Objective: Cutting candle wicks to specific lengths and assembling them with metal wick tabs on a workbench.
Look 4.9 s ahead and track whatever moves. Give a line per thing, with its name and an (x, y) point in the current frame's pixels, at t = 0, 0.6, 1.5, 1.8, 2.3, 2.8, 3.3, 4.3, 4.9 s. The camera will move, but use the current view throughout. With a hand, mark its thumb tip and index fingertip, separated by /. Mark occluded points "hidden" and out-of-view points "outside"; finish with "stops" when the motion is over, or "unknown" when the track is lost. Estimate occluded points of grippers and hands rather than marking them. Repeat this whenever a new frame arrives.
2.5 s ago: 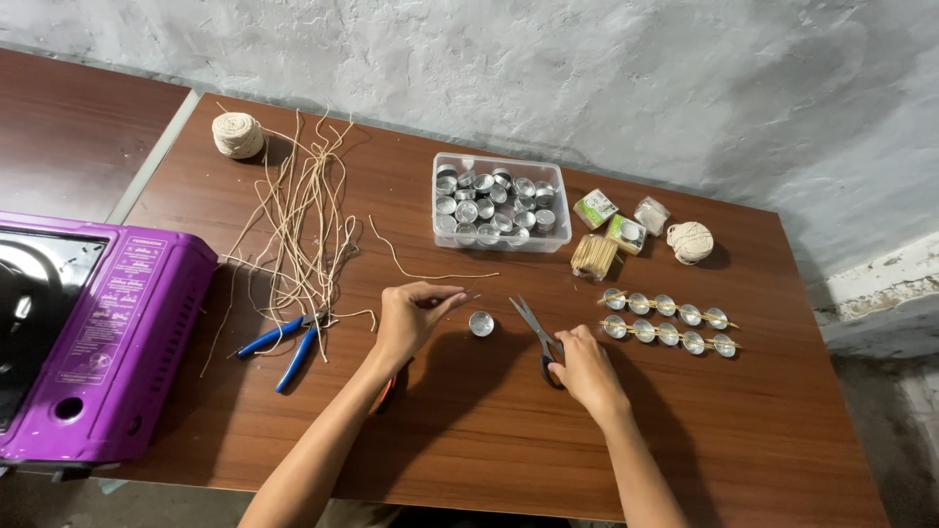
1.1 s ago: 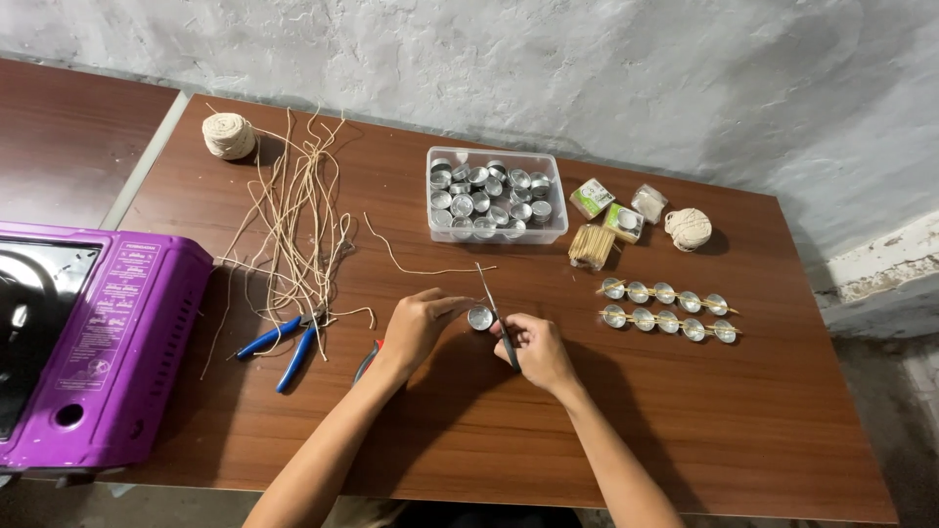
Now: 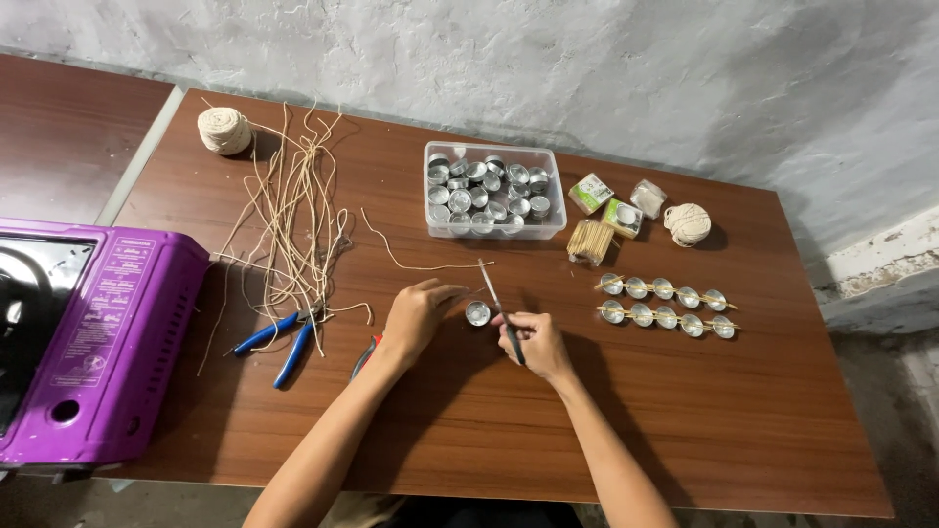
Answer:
black-handled scissors: (503, 317) (536, 324) (536, 336) stops
thin rubber band strip: (475, 290) (470, 281) (480, 282) (476, 281) (480, 290) (458, 284) (455, 289) hidden hidden
left hand: (463, 299)/(465, 294) (463, 287)/(463, 276) (463, 290)/(472, 279) (461, 298)/(468, 277) (463, 303)/(475, 289) (444, 285)/(449, 275) (442, 293)/(447, 287) (469, 293)/(470, 284) (458, 276)/(459, 268)
right hand: (499, 337)/(493, 330) (541, 360)/(549, 323) (483, 284)/(483, 283) (482, 283)/(483, 281) (480, 284)/(483, 281) (472, 268)/(472, 257) (481, 281)/(491, 279) (474, 306)/(478, 305) (575, 263)/(577, 252)

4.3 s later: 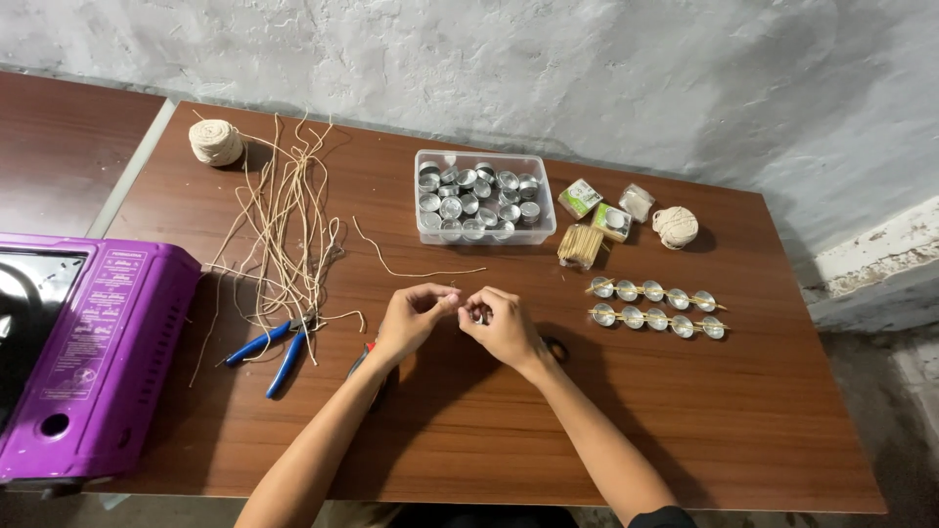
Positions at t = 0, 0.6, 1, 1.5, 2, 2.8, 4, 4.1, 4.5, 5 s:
pair of wooden toothpicks: hidden hidden hidden hidden (566, 268) (479, 302) stops
left hand: (457, 299)/(459, 291) (446, 283)/(447, 274) (448, 285)/(449, 275) (449, 286)/(449, 277) (450, 288)/(449, 276) (467, 300)/(463, 293) (473, 312)/(472, 299) stops
right hand: (463, 312)/(467, 311) (564, 268)/(566, 257) (565, 262)/(561, 255) (557, 264)/(558, 266) (565, 266)/(564, 267) (492, 306)/(491, 301) (488, 311)/(480, 297) (486, 311)/(477, 299) (484, 311)/(478, 295) (484, 313)/(475, 305)

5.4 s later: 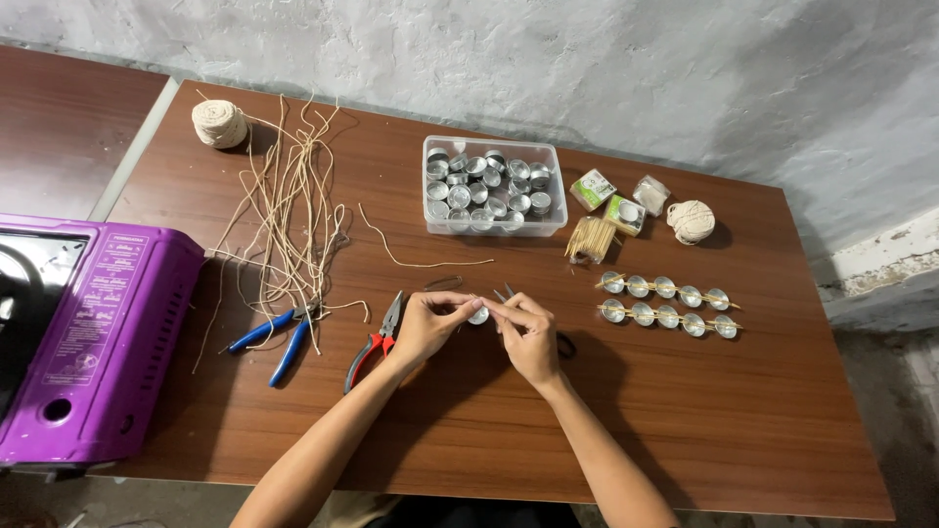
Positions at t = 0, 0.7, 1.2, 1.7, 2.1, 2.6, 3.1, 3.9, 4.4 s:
pair of wooden toothpicks: (484, 302) (484, 305) (484, 303) (486, 305) (481, 303) (484, 308) (486, 308) (485, 324) (486, 317)
left hand: (484, 304)/(482, 296) (478, 303)/(479, 303) (482, 306)/(481, 302) (478, 305)/(478, 302) (476, 303)/(477, 304) (477, 309)/(480, 308) (483, 320)/(482, 313) (480, 325)/(471, 324) (482, 318)/(483, 316)
right hand: (493, 307)/(481, 299) (503, 313)/(480, 307) (492, 309)/(482, 300) (491, 314)/(487, 298) (484, 310)/(476, 299) (486, 312)/(483, 306) (495, 303)/(487, 304) (486, 330)/(485, 319) (493, 317)/(497, 305)

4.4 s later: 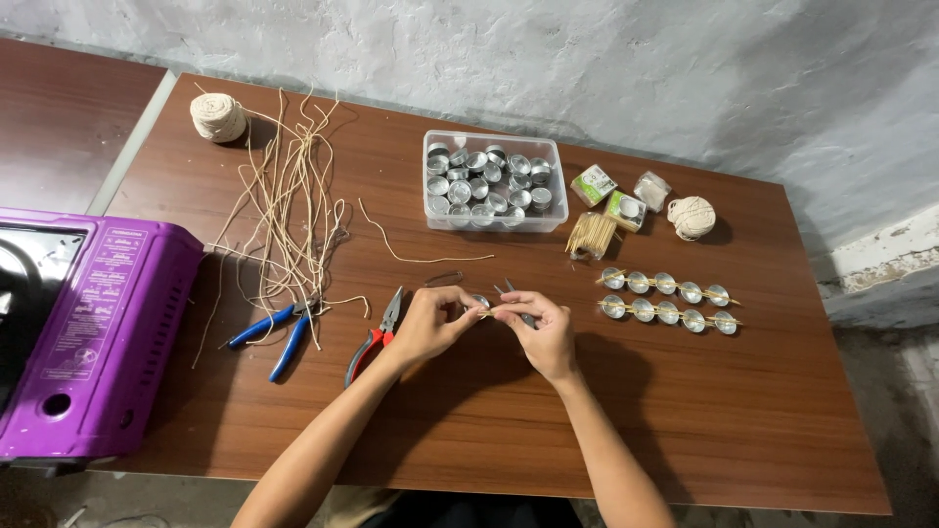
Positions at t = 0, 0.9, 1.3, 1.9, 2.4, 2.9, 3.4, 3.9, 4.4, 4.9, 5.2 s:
pair of wooden toothpicks: (487, 312) (486, 317) (489, 310) (485, 310) (486, 325) (482, 332) (493, 310) stops
left hand: (484, 314)/(485, 312) (472, 313)/(463, 319) (486, 320)/(481, 317) (474, 315)/(467, 322) (479, 336)/(468, 326) (480, 328)/(476, 337) (495, 315)/(485, 312) (488, 306)/(488, 302) stops
right hand: (495, 312)/(498, 300) (493, 316)/(493, 310) (496, 311)/(506, 302) (492, 312)/(496, 301) (492, 330)/(491, 320) (491, 329)/(503, 315) (496, 308)/(512, 289) (499, 307)/(517, 290) (496, 304)/(512, 292) (490, 309)/(489, 307) (491, 311)/(493, 308)

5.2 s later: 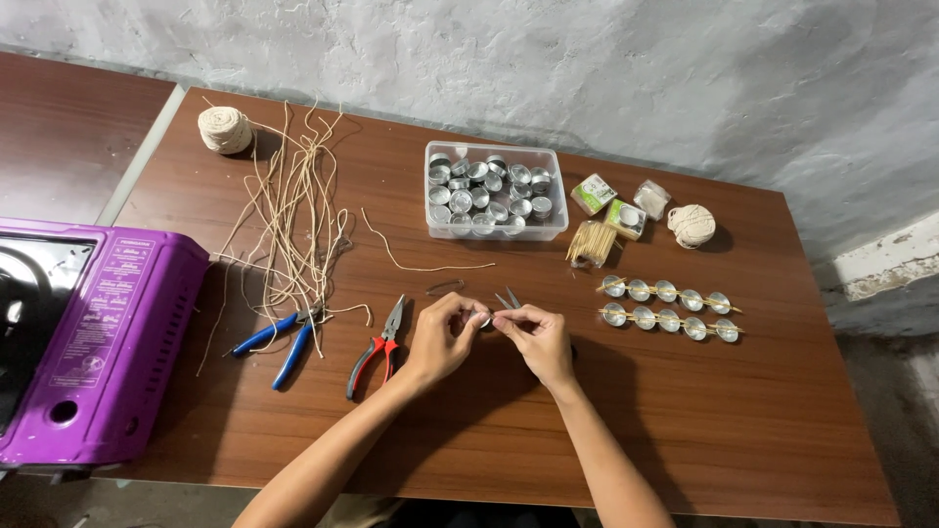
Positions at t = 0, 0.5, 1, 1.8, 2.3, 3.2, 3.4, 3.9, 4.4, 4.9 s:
long strand of wick string: (408, 267) (408, 267) (408, 267) (408, 267) (408, 267) (408, 267) (408, 267) (408, 267) (418, 250) (419, 253)
pair of wooden toothpicks: (491, 315) (492, 317) (492, 321) (488, 326) (486, 336) (485, 340) (480, 340) (474, 359) stops
left hand: (486, 316)/(483, 312) (484, 314)/(480, 309) (483, 317)/(481, 312) (475, 319)/(470, 320) (479, 334)/(475, 334) (477, 344)/(472, 341) (471, 337)/(469, 333) (440, 290)/(435, 281) (466, 265)/(459, 259) (474, 257)/(470, 250)
right hand: (493, 318)/(494, 315) (493, 321)/(496, 315) (495, 320)/(495, 320) (490, 333)/(487, 323) (491, 342)/(485, 333) (482, 344)/(481, 344) (482, 347)/(482, 339) (489, 351)/(486, 348) (540, 359)/(550, 336) (536, 365)/(548, 347)

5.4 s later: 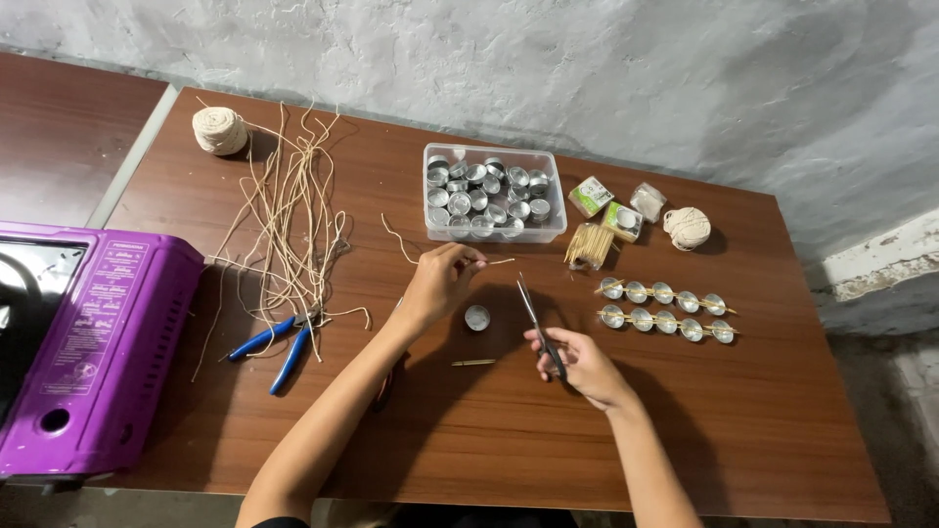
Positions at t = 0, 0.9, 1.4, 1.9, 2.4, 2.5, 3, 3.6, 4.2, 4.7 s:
black-handled scissors: (541, 333) (515, 308) (512, 313) (515, 317) (545, 335) stops
pair of wooden toothpicks: (474, 362) (474, 362) (474, 362) (474, 362) (474, 362) (474, 362) (481, 361) (501, 301) (504, 308) (508, 312)
short piece of wick: hidden hidden hidden hidden (535, 283) (535, 283) (535, 283) (534, 283) (515, 299) (519, 304)
left hand: (482, 264)/(481, 261) (493, 281)/(497, 281) (490, 282)/(491, 286) (492, 286)/(495, 288) (496, 265)/(493, 259) (504, 266)/(501, 257) (484, 372)/(467, 346) (492, 307)/(490, 305) (495, 313)/(498, 307) (498, 319)/(498, 314)
right hand: (532, 363)/(532, 334) (507, 319)/(502, 315) (502, 325)/(501, 317) (508, 328)/(503, 322) (549, 370)/(550, 332) (557, 375)/(551, 338) (549, 322)/(546, 309) (537, 291)/(540, 292) (514, 301)/(513, 297) (518, 302)/(518, 293)

